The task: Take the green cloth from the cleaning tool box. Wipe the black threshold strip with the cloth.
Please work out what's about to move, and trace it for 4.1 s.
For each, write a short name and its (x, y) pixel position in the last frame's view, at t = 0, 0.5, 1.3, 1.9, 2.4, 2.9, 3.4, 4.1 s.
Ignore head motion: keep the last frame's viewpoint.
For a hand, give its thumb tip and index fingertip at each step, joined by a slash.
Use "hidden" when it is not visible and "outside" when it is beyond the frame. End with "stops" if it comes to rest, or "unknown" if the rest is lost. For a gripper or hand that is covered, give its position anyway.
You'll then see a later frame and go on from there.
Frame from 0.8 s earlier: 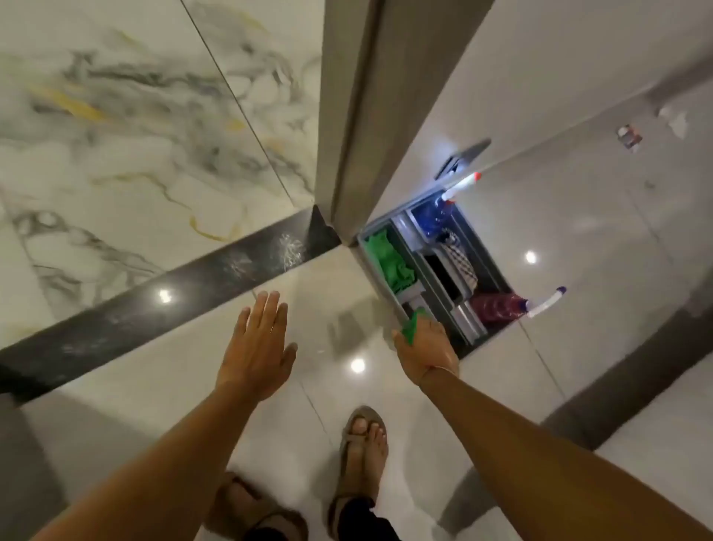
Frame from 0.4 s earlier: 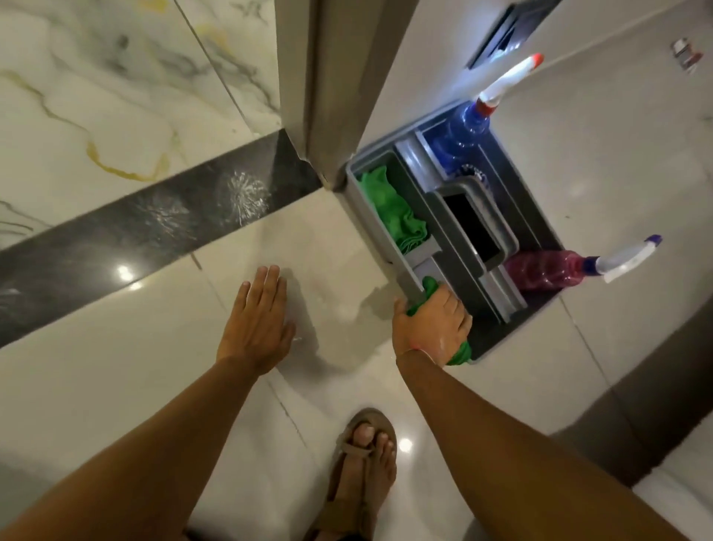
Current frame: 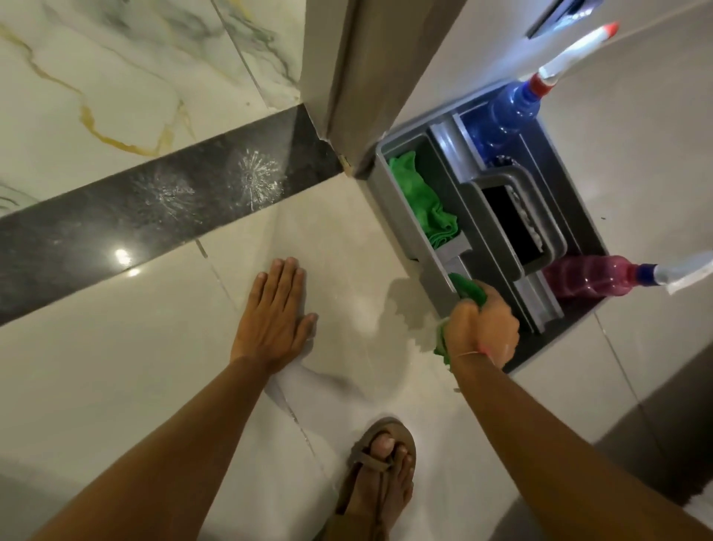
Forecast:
green cleaning cloth: (463, 307) (291, 195) (284, 138) (201, 212) (206, 198) (60, 233) (26, 271) outside
left hand: (310, 313)/(295, 270) (228, 324)/(205, 284) (202, 332)/(176, 292) (161, 340)/(120, 310) (97, 355)/(43, 335) (29, 376)/outside outside outside
right hand: (477, 306)/(478, 281) (289, 216)/(293, 173) (275, 157)/(276, 118) (194, 246)/(175, 209) (186, 216)/(193, 176) (53, 267)/(27, 223) (40, 310)/outside outside

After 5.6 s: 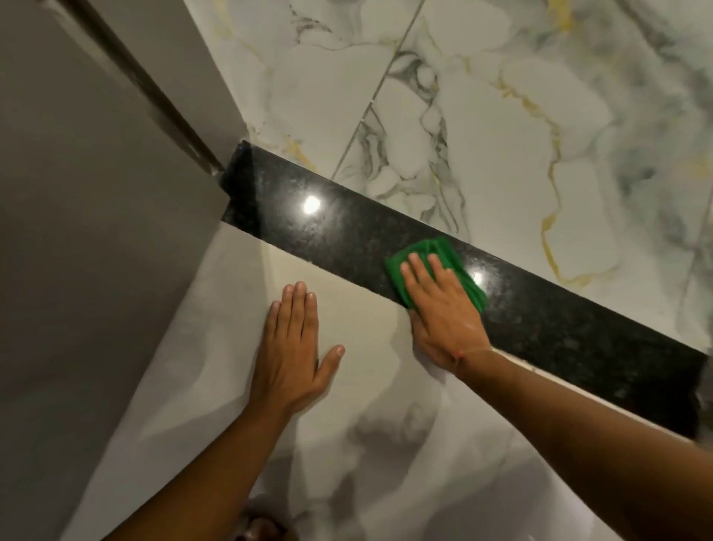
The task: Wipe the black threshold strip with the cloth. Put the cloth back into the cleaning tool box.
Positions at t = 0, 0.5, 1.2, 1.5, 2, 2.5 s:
green cleaning cloth: (437, 278) (509, 288) (649, 363) (683, 409) outside outside
left hand: (337, 344)/(307, 295) (407, 373)/(388, 317) (505, 432)/(508, 375) (540, 464)/(548, 408) (569, 525)/(588, 472) outside/(613, 497)
right hand: (414, 307)/(409, 260) (475, 304)/(492, 261) (621, 371)/(643, 331) (663, 419)/(682, 379) outside outside

